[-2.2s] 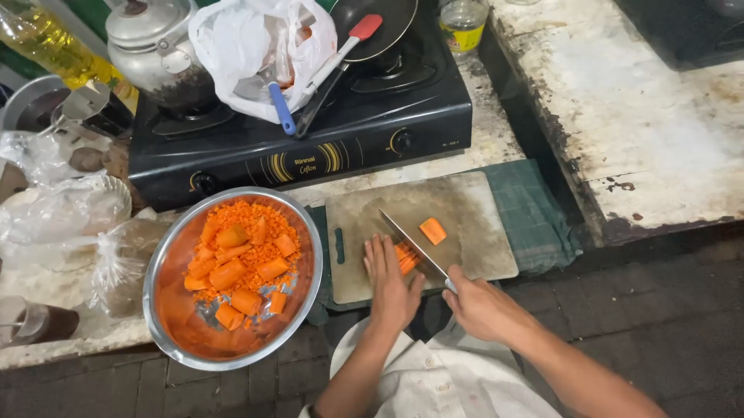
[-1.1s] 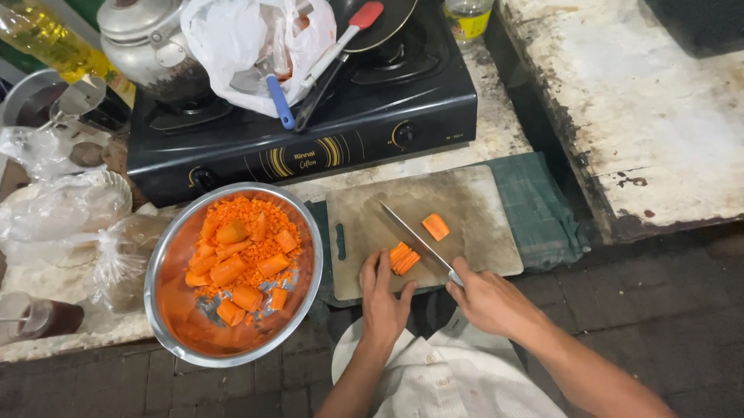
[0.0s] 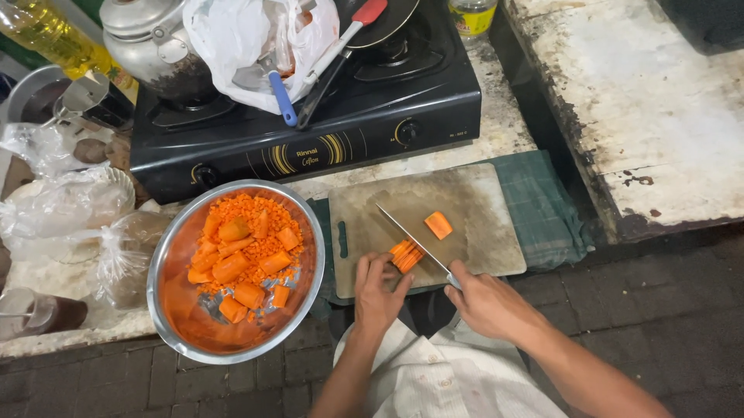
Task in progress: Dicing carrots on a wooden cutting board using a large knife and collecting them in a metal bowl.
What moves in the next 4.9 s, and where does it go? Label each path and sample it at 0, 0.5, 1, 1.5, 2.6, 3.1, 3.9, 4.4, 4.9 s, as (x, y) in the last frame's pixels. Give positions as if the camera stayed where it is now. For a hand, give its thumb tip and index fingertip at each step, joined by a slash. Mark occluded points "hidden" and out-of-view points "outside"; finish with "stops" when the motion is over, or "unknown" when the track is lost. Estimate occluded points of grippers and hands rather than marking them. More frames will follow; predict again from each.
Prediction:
large steel cleaver: (422, 248) (422, 246) (415, 245) (416, 240) (412, 241) (402, 239) (407, 245) (394, 234) (398, 240)
left hand: (410, 276)/(394, 256) (415, 264)/(407, 263) (418, 266)/(409, 260) (417, 263)/(411, 260) (415, 260)/(409, 255) (417, 264)/(409, 259) (414, 260)/(410, 255) (413, 258)/(409, 257) (415, 267)/(408, 260)
right hand: (455, 291)/(457, 290) (456, 286)/(454, 279) (446, 288)/(452, 286) (448, 280)/(454, 282) (436, 275)/(450, 278) (436, 276)/(441, 277) (441, 285)/(449, 286) (425, 271)/(432, 269) (434, 276)/(440, 276)

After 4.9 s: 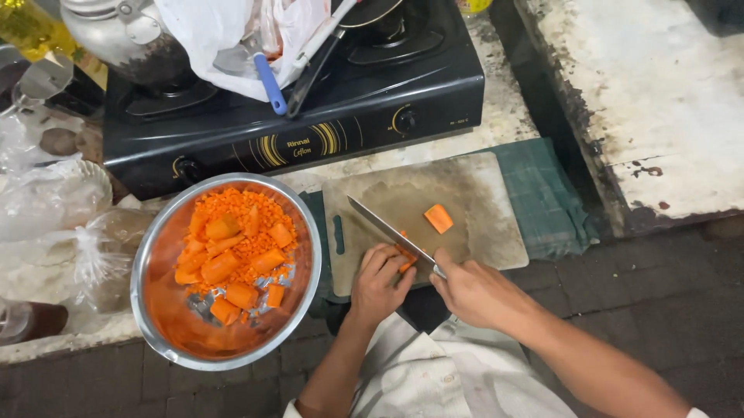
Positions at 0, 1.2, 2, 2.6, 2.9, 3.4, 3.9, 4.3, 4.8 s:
bunch of cut carrot pieces: (406, 254) (403, 253) (400, 237) (399, 237) (400, 241) stops
right hand: (438, 277)/(444, 277) (425, 271)/(437, 270) (438, 292)/(451, 284) (427, 277)/(435, 276) (429, 274)/(439, 272) (436, 291)/(441, 285) (432, 288)/(437, 288) (420, 273)/(428, 270) (436, 290)/(439, 285)

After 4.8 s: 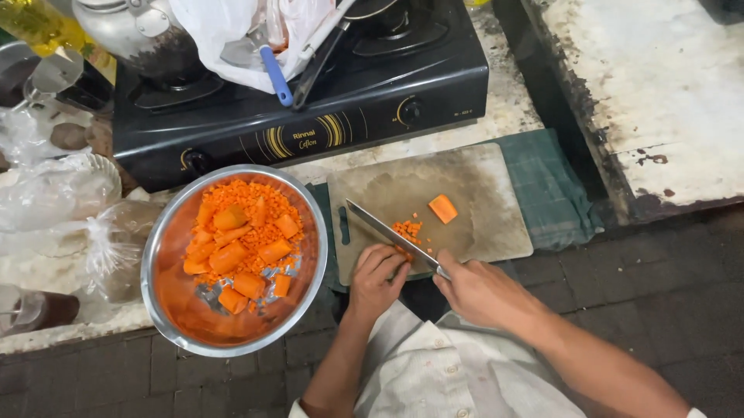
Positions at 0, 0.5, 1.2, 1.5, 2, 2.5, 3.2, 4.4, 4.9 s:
large steel cleaver: (400, 240) (397, 243) (389, 235) (400, 237) (399, 242) (396, 246) (394, 227) (410, 254) (493, 251)
left hand: (409, 260)/(407, 256) (409, 262)/(406, 255) (410, 260)/(407, 257) (410, 262)/(407, 258) (407, 262)/(406, 257) (404, 263)/(404, 261) (408, 258)/(406, 254) (445, 275)/(463, 238) (436, 273)/(420, 225)
right hand: (440, 278)/(444, 274) (438, 284)/(443, 282) (431, 270)/(426, 255) (441, 277)/(439, 269) (443, 281)/(441, 276) (435, 288)/(439, 284) (431, 263)/(437, 260) (470, 277)/(477, 283) (572, 287)/(556, 272)

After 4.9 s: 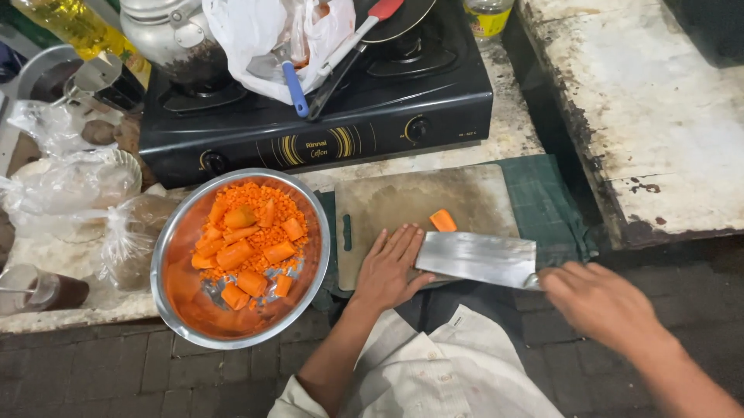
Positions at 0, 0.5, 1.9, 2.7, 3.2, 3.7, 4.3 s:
large steel cleaver: (491, 261) (464, 222) (430, 239) (324, 254) (359, 253) (502, 207) (490, 215)
bunch of cut carrot pieces: (411, 240) (411, 240) hidden (249, 226) hidden hidden hidden
left hand: (434, 277)/(421, 230) (433, 272)/(384, 220) (436, 238)/(404, 211) (270, 217)/(246, 204) (195, 212)/(244, 211) (324, 196)/(320, 187) (426, 236)/(430, 226)
right hand: (565, 300)/(550, 285) (499, 259)/(495, 245) (448, 279)/(443, 274) (350, 307)/(345, 285) (404, 302)/(394, 284) (530, 258)/(523, 244) (521, 263)/(515, 249)

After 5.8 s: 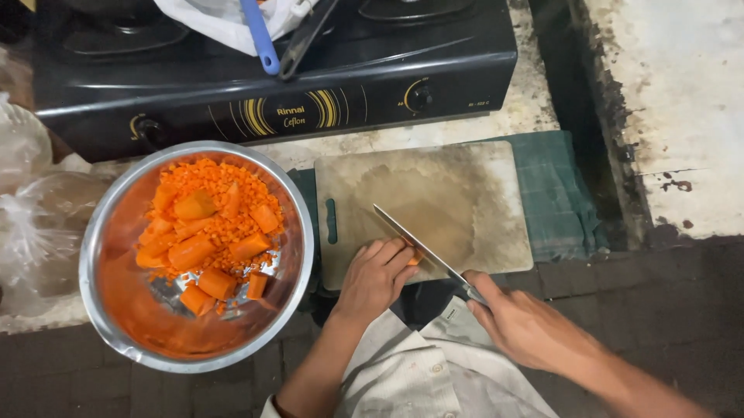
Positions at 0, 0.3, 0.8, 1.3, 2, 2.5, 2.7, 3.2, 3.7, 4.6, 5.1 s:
large steel cleaver: (428, 252) (428, 249) (405, 228) (416, 247) (395, 227) (416, 253) (407, 245) (385, 226) (413, 258) (396, 245) (410, 258)
carrot chunk: (412, 254) (411, 250) (411, 252) (410, 258) (414, 253) (412, 247) (407, 238) (410, 241) (407, 245) (410, 252) (402, 241)
left hand: (418, 266)/(416, 254) (415, 261)/(418, 246) (417, 268)/(414, 254) (418, 269)/(413, 256) (419, 272)/(415, 257) (415, 270)/(411, 262) (415, 268)/(410, 259) (417, 269)/(412, 260) (414, 270)/(408, 266) (407, 270)/(406, 267) (402, 261)/(405, 266)
right hand: (472, 310)/(465, 284) (465, 300)/(480, 294) (442, 269)/(450, 269) (453, 297)/(465, 299) (433, 267)/(439, 265) (456, 303)/(459, 296) (447, 296)/(455, 295) (424, 265)/(434, 266) (455, 304)/(461, 300) (439, 288)/(443, 285) (445, 305)/(463, 303)

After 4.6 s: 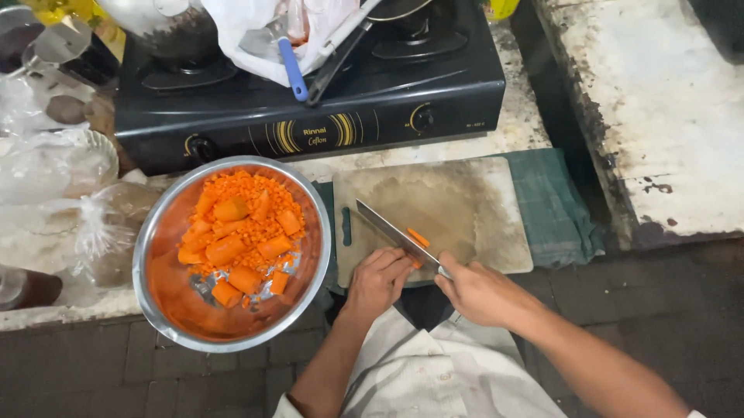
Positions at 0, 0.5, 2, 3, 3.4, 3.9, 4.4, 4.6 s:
large steel cleaver: (405, 242) (417, 255) (395, 242) (456, 228) (437, 235) (434, 235) (433, 232) (428, 230)
left hand: (415, 265)/(413, 262) (410, 257)/(412, 262) (414, 263)/(412, 262) (427, 253)/(418, 233) (423, 267)/(397, 232) (418, 257)/(411, 243) (439, 305)/(435, 279) (441, 295)/(440, 276)
right hand: (443, 278)/(448, 278) (450, 297)/(466, 295) (432, 278)/(440, 276) (487, 273)/(492, 278) (471, 280)/(472, 284) (470, 288)/(471, 289) (469, 273)/(475, 273) (463, 277)/(473, 276)

